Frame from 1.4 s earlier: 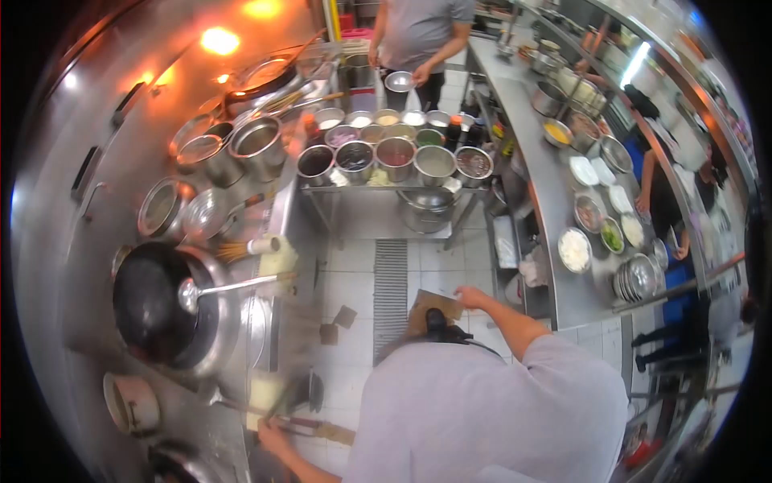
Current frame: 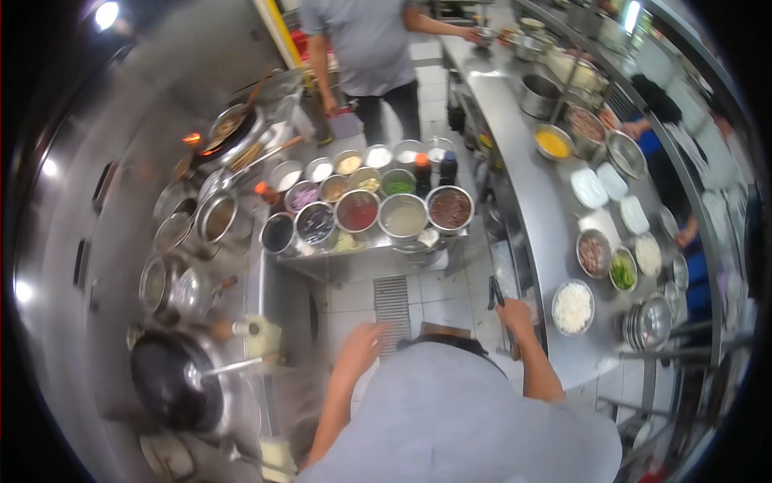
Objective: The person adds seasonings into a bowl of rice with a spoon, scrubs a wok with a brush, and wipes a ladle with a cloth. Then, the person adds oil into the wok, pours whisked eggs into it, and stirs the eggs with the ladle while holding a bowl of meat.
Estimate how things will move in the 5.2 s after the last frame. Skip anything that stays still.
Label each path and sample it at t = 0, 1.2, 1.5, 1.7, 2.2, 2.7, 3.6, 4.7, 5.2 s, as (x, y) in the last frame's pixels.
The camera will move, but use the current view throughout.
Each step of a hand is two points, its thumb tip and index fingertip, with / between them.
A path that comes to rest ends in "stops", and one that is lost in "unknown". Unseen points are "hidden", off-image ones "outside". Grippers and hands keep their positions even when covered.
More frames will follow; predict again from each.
slim black tool: (496, 293) (484, 181) hidden hidden hidden hidden hidden hidden hidden
left hand: (389, 341)/(390, 325) (383, 372)/(380, 371) (392, 378)/(389, 378) (407, 420)/(399, 418) (469, 458)/(466, 454) (414, 476)/(417, 473) outside unknown
right hand: (496, 305)/(504, 302) (485, 178)/(492, 181) (461, 279)/(461, 280) (454, 303)/(449, 301) (391, 325)/(388, 324) (286, 372)/(273, 363) (291, 364)/(286, 353) outside unknown

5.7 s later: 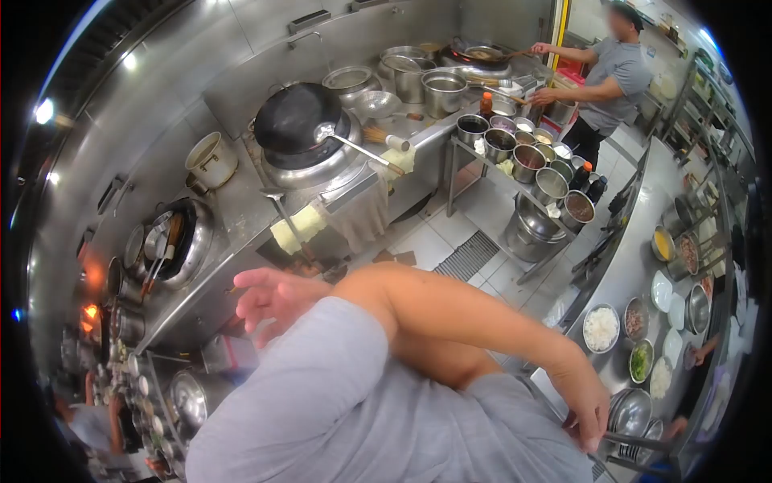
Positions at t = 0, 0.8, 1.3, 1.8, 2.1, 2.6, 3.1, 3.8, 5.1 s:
left hand: (593, 446)/(571, 448) (537, 370)/(525, 366) (443, 268)/(468, 297) (537, 286)/(528, 302) (573, 305)/(561, 322) (586, 290)/(580, 308) (565, 281)/(547, 295) (571, 308)/(559, 310) (348, 305)/(348, 308)
right hand: (283, 283)/(237, 277) (253, 235)/(231, 235) (236, 224)/(223, 229) (251, 214)/(229, 217) (266, 215)/(237, 218) (254, 239)/(222, 251) (258, 243)/(229, 248) (275, 228)/(246, 231) (460, 368)/(465, 370)

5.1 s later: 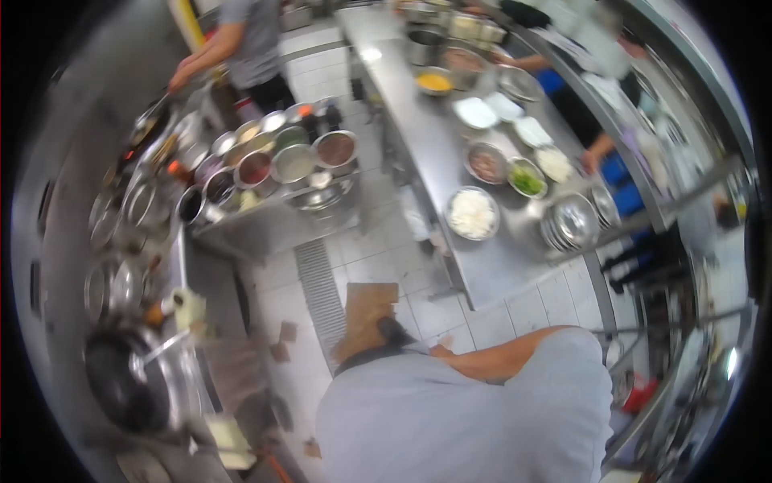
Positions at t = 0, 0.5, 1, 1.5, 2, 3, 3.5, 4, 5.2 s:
long steel ladle with wooden grip: (163, 347) (163, 347) (163, 347) (163, 347) (163, 347) (143, 388) (99, 291) (139, 211) (142, 199)
left hand: (325, 442)/(328, 440) (321, 382)/(323, 382) (320, 411)/(323, 410) (311, 441)/(310, 439) (279, 439)/(280, 437) (223, 474)/(223, 472) (184, 426)/(177, 423) (151, 387)/(135, 386) (213, 318)/(203, 314)
right hand: (427, 359)/(430, 352) (430, 370)/(433, 365) (446, 367)/(446, 364) (363, 309)/(360, 303) (204, 321)/(201, 315) (138, 404)/(142, 407) (115, 321)/(117, 317) (136, 226)/(139, 223) (130, 193)/(131, 193)

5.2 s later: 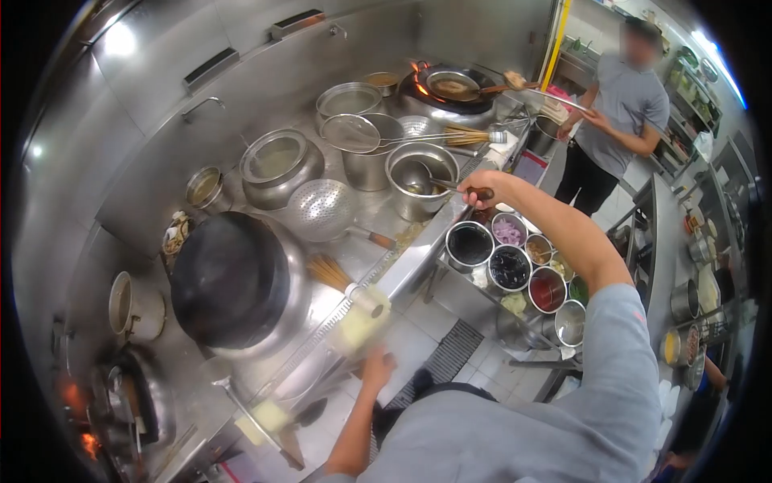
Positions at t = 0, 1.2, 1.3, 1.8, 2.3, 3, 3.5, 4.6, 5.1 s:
long steel ladle with wooden grip: (442, 184) (467, 185) (467, 185) (462, 190) (307, 259) (257, 287) (435, 203) (477, 371) (605, 482)
left hand: (392, 357)/(384, 340) (351, 397)/(351, 391) (350, 397)/(350, 392) (342, 405)/(342, 400) (259, 357)/(233, 340) (266, 369)/(237, 351) (272, 389)/(250, 372) outside outside
right hand: (459, 185)/(461, 189) (494, 212)/(497, 215) (494, 214)/(497, 216) (479, 218)/(481, 217) (339, 287)/(316, 298) (271, 320)/(265, 322) (430, 253)/(436, 239) (473, 462)/(466, 444) outside

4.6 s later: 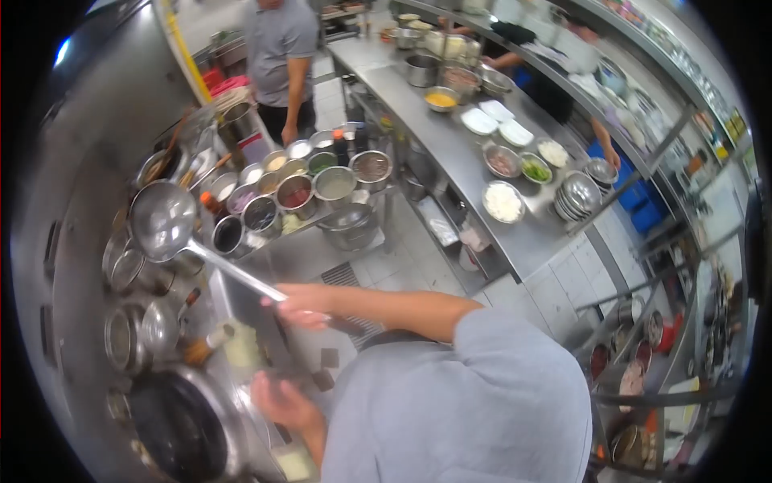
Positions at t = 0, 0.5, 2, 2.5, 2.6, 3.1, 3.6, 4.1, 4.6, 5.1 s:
long steel ladle with wooden grip: (224, 267) (514, 192) (465, 100) (458, 99) (457, 99) (457, 100) (455, 98) (459, 83) (464, 79) (463, 106)
small steel bowl of chopped meat: (502, 162) (502, 162) (503, 159) (423, 130) (416, 116) (415, 106) (413, 105) (410, 108) (426, 107) (411, 120)
left hand: (279, 383)/(261, 377) (473, 216)/(474, 209) (486, 161)/(483, 152) (409, 134)/(405, 136) (405, 119)/(401, 123) (405, 109)/(401, 112) (404, 108)/(399, 111) (396, 110)/(394, 114) (412, 111)/(409, 114) (399, 125)/(396, 130)
right hand: (282, 304)/(268, 303) (516, 223)/(509, 213) (466, 108)/(467, 109) (461, 103)/(462, 106) (460, 104)/(461, 107) (461, 104)/(462, 107) (463, 100)/(462, 103) (468, 86)/(462, 85) (473, 81)/(465, 82) (481, 110)/(473, 112)

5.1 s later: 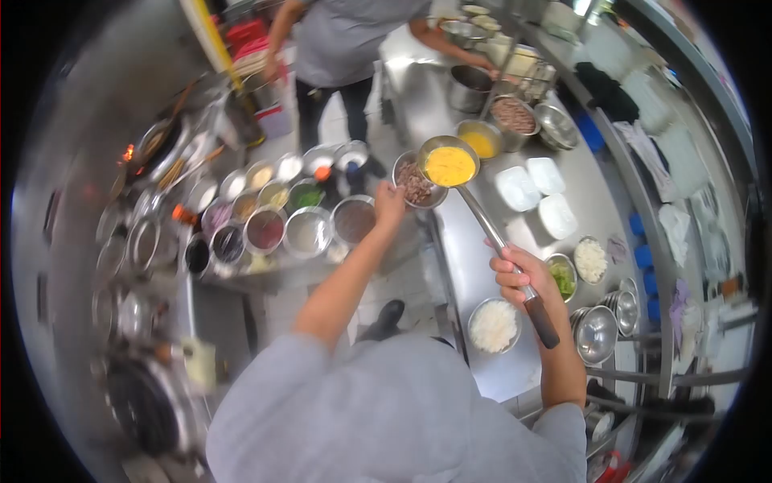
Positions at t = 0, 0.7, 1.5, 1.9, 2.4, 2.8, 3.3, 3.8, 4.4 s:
long steel ladle with wooden grip: (482, 222) (247, 402) (151, 406) (158, 407) stops
long metal spatula: hidden hidden (210, 482) (210, 482) (210, 482) (210, 482) outside outside outside
small steel bowl of chopped meat: (419, 181) (223, 375) outside outside outside outside outside outside outside
left hand: (401, 183)/(395, 189) (220, 387)/(223, 391) outside outside outside outside outside outside outside
right hand: (508, 245)/(494, 241) (258, 422)/(252, 427) (162, 418)/(149, 412) (171, 404)/(175, 399) (218, 354)/(221, 358) (243, 383)/(245, 384) outside outside outside

